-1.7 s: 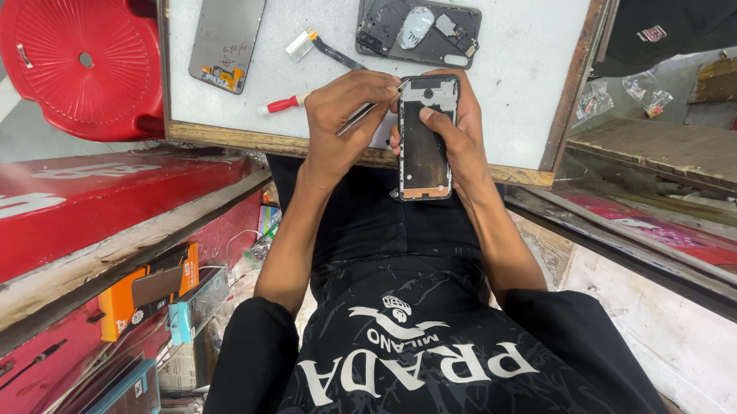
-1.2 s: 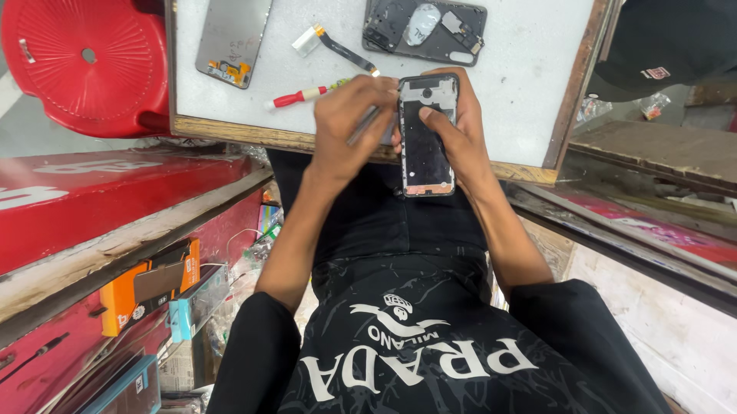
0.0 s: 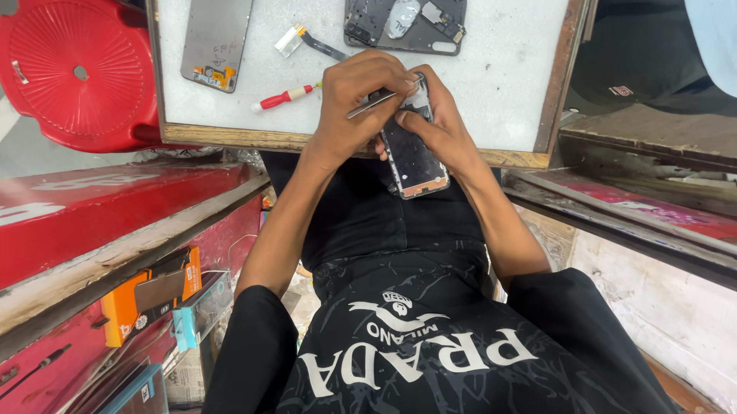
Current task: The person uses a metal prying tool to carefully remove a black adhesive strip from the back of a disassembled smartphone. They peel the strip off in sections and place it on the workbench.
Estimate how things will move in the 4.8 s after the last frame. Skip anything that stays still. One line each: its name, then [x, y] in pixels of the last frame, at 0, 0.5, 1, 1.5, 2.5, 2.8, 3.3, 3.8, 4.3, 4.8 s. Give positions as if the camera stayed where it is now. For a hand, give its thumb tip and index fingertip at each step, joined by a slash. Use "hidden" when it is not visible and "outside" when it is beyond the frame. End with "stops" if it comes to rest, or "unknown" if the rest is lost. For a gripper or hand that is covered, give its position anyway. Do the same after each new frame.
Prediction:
disassembled smartphone frame: [411, 136] [411, 136] [408, 129] [409, 125] [413, 125] [413, 128] [414, 128] [415, 127] [419, 121] [396, 104]
long metal tweezers: [373, 103] [386, 113] [294, 20] [279, 34] stops
flat silver prying tool: [288, 41] [288, 41] [288, 41] [288, 41] [288, 41] [288, 41] [288, 41] [288, 41] [293, 35] [293, 18]
left hand: [403, 97]/[407, 89] [407, 89]/[404, 81] [322, 49]/[307, 56] [355, 69]/[352, 63] [353, 55]/[352, 70] [392, 72]/[389, 55] [387, 76]/[387, 62] [282, 38]/[272, 19] [303, 42]/[288, 32] [287, 21]/[286, 10]
right hand: [400, 116]/[398, 91] [403, 120]/[401, 90] [397, 109]/[391, 81] [401, 107]/[393, 79] [405, 100]/[407, 72] [403, 101]/[402, 75] [405, 104]/[408, 71] [408, 100]/[406, 66] [420, 85]/[414, 86] [425, 121]/[419, 79]

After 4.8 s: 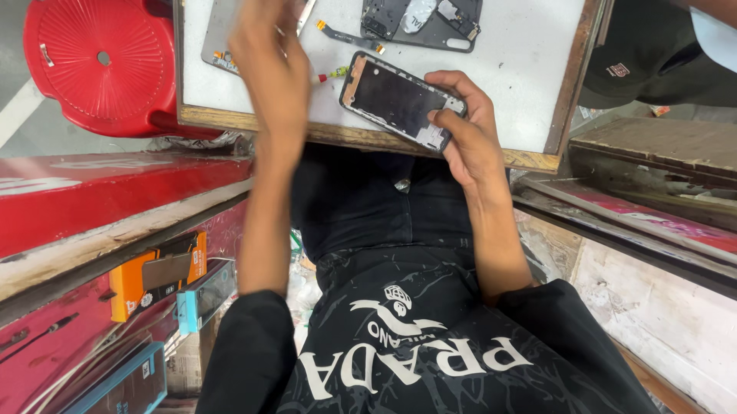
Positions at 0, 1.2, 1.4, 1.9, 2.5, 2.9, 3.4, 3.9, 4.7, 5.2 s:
disassembled smartphone frame: [402, 102] [414, 113] [415, 111] [412, 113] [413, 114] [415, 116] [415, 127] [486, 147] [400, 112] [398, 107]
flat silver prying tool: [305, 16] [417, 79] [420, 88] [423, 92] [426, 97] [381, 64] [323, 23] stops
small thin metal blade: hidden hidden hidden [501, 62] [501, 62] [501, 62] [501, 62] [471, 68] [428, 76] [435, 67]
left hand: [300, 19]/[299, 8] [425, 73]/[419, 54] [431, 81]/[426, 59] [434, 83]/[430, 64] [436, 88]/[433, 69] [354, 39]/[351, 23] [431, 57]/[442, 25] [497, 63]/[492, 60] [427, 83]/[425, 67] [431, 82]/[428, 68]
right hand: [430, 120]/[425, 79] [453, 78]/[423, 50] [452, 82]/[428, 47] [453, 81]/[430, 45] [452, 84]/[431, 48] [464, 81]/[440, 44] [452, 78]/[428, 77] [524, 119]/[501, 100] [454, 82]/[436, 58] [457, 75]/[413, 44]

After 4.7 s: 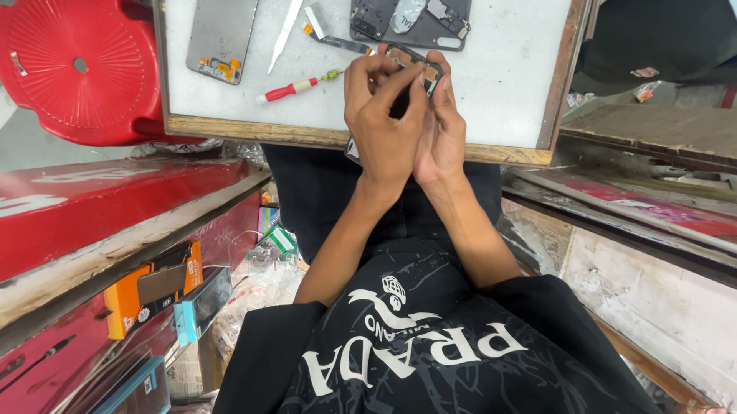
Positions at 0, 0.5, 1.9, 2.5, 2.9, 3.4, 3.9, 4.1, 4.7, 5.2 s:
disassembled smartphone frame: [394, 108] [391, 104] [395, 98] [394, 99] [395, 100] [395, 100] [396, 100] [396, 101] [406, 118] [411, 111]
small thin metal blade: [423, 76] [430, 65] [440, 59] [441, 60] [440, 60] [439, 60] [442, 58] hidden hidden hidden
left hand: [421, 79]/[418, 63] [425, 78]/[422, 63] [435, 84]/[429, 64] [438, 85]/[431, 64] [445, 90]/[439, 70] [441, 86]/[434, 66] [435, 81]/[430, 63] [443, 86]/[439, 68] [433, 87]/[436, 66] [408, 55]/[412, 36]
right hand: [448, 76]/[429, 51] [451, 69]/[405, 37] [455, 66]/[420, 28] [454, 68]/[421, 30] [456, 69]/[425, 33] [455, 69]/[424, 30] [456, 70]/[421, 33] [457, 69]/[423, 32] [453, 63]/[411, 42] [410, 80]/[401, 45]

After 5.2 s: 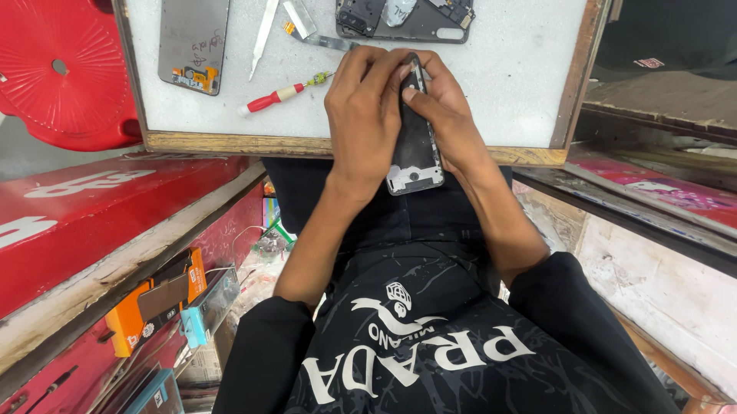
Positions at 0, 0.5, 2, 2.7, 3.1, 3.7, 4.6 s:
left hand: [401, 69]/[404, 48] [406, 68]/[401, 52] [408, 75]/[410, 55] [408, 74]/[410, 54] [412, 87]/[417, 66] [407, 80]/[411, 60] [420, 99]/[430, 73]
right hand: [406, 90]/[394, 51] [401, 88]/[389, 54] [410, 102]/[393, 55] [409, 102]/[391, 56] [411, 103]/[394, 57] [407, 104]/[392, 61] [437, 65]/[390, 49]

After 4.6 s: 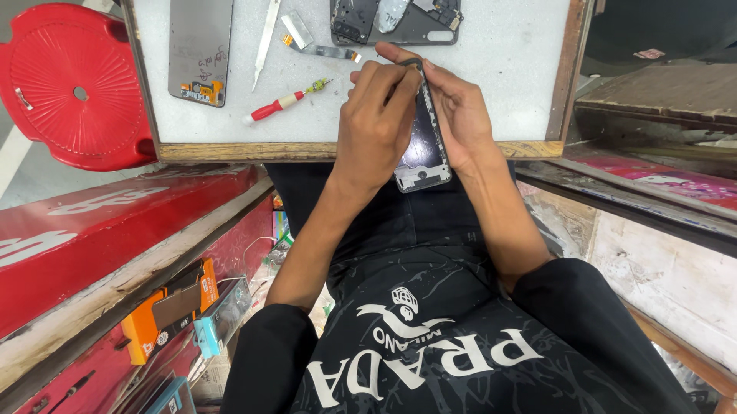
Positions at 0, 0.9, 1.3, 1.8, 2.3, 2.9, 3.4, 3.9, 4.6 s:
left hand: [412, 95]/[419, 68] [417, 96]/[423, 70] [422, 99]/[425, 76] [424, 113]/[431, 90] [428, 124]/[438, 102] [434, 139]/[444, 117] [376, 83]/[378, 66] unknown
right hand: [427, 61]/[381, 50] [430, 55]/[384, 41] [434, 51]/[383, 34] [436, 53]/[386, 33] [439, 50]/[389, 30] [443, 49]/[395, 24] [444, 54]/[392, 39] [461, 52]/[400, 47] [452, 58]/[392, 51]

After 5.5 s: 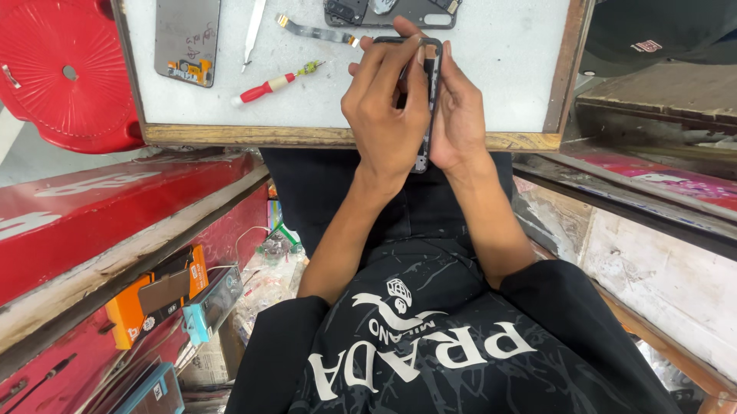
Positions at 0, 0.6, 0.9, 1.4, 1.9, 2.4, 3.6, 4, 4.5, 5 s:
left hand: [417, 56]/[415, 38] [432, 60]/[431, 40] [431, 59]/[431, 38] [423, 57]/[431, 41] [417, 54]/[428, 32] [416, 53]/[430, 33] [410, 69]/[425, 53] [414, 66]/[426, 50] [411, 75]/[425, 59] [415, 77]/[427, 65]
right hand: [451, 44]/[398, 22] [460, 47]/[404, 19] [459, 47]/[403, 18] [457, 46]/[406, 23] [453, 43]/[405, 25] [453, 44]/[404, 26] [444, 47]/[416, 52] [443, 50]/[419, 57] [442, 46]/[418, 55] [445, 44]/[410, 47]

